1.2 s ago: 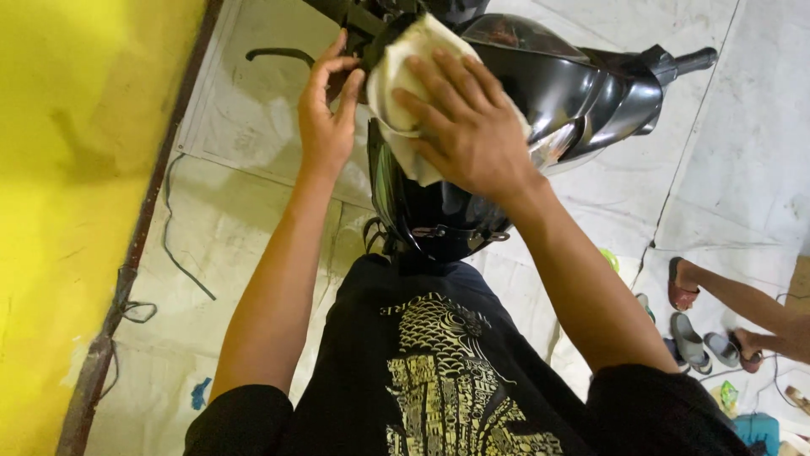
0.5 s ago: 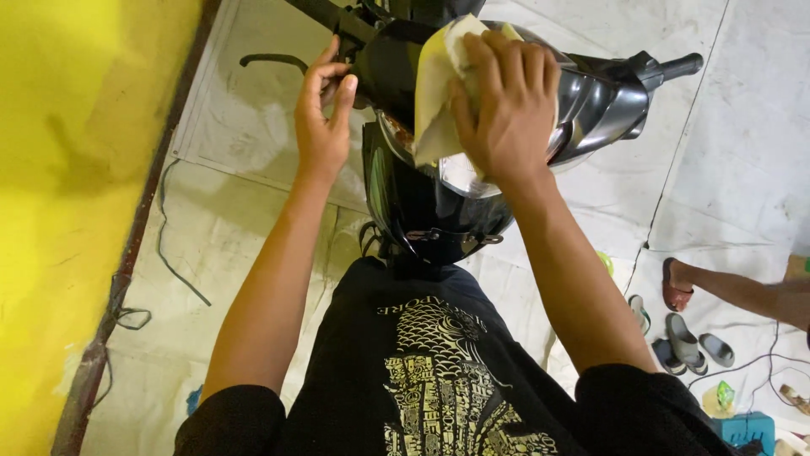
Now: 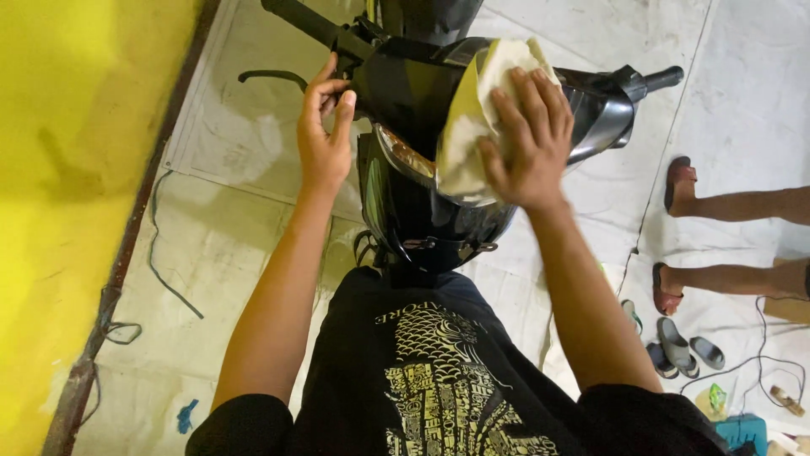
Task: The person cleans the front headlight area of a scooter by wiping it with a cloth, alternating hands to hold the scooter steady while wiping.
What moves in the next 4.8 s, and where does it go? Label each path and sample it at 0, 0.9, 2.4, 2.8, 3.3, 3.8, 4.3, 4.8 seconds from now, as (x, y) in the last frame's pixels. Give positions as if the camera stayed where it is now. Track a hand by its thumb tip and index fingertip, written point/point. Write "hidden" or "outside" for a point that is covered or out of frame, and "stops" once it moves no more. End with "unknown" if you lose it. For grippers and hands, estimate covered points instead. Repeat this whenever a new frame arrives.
pale yellow-white cloth: (494, 117) (497, 122) (475, 129) (453, 137) (429, 120) (432, 123) (446, 125) (453, 123)
left hand: (352, 96)/(351, 90) (380, 41)/(371, 25) (373, 35)/(382, 49) stops
right hand: (486, 134)/(500, 90) (502, 97)/(527, 73) (471, 123)/(497, 74) (442, 130)/(458, 73) (422, 117)/(442, 67) (420, 132)/(427, 77) (437, 125)/(457, 70) (450, 138)/(474, 74)

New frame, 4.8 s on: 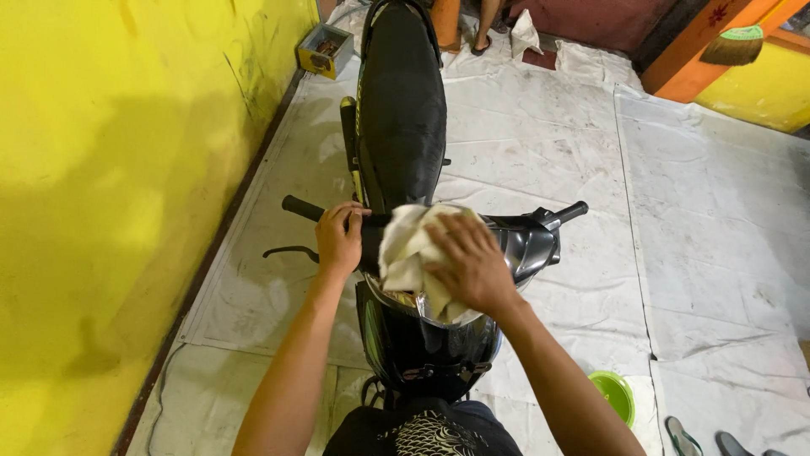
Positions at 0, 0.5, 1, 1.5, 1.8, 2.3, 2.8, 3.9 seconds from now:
pale yellow-white cloth: (424, 256) (462, 238) (448, 250) (442, 249) (436, 248) (445, 252) (469, 256) (454, 253)
right hand: (424, 267)/(431, 222) (469, 227)/(482, 220) (450, 260)/(457, 224) (445, 251)/(453, 219) (437, 249)/(449, 218) (450, 266)/(454, 229) (478, 267)/(471, 248) (478, 253)/(479, 229)

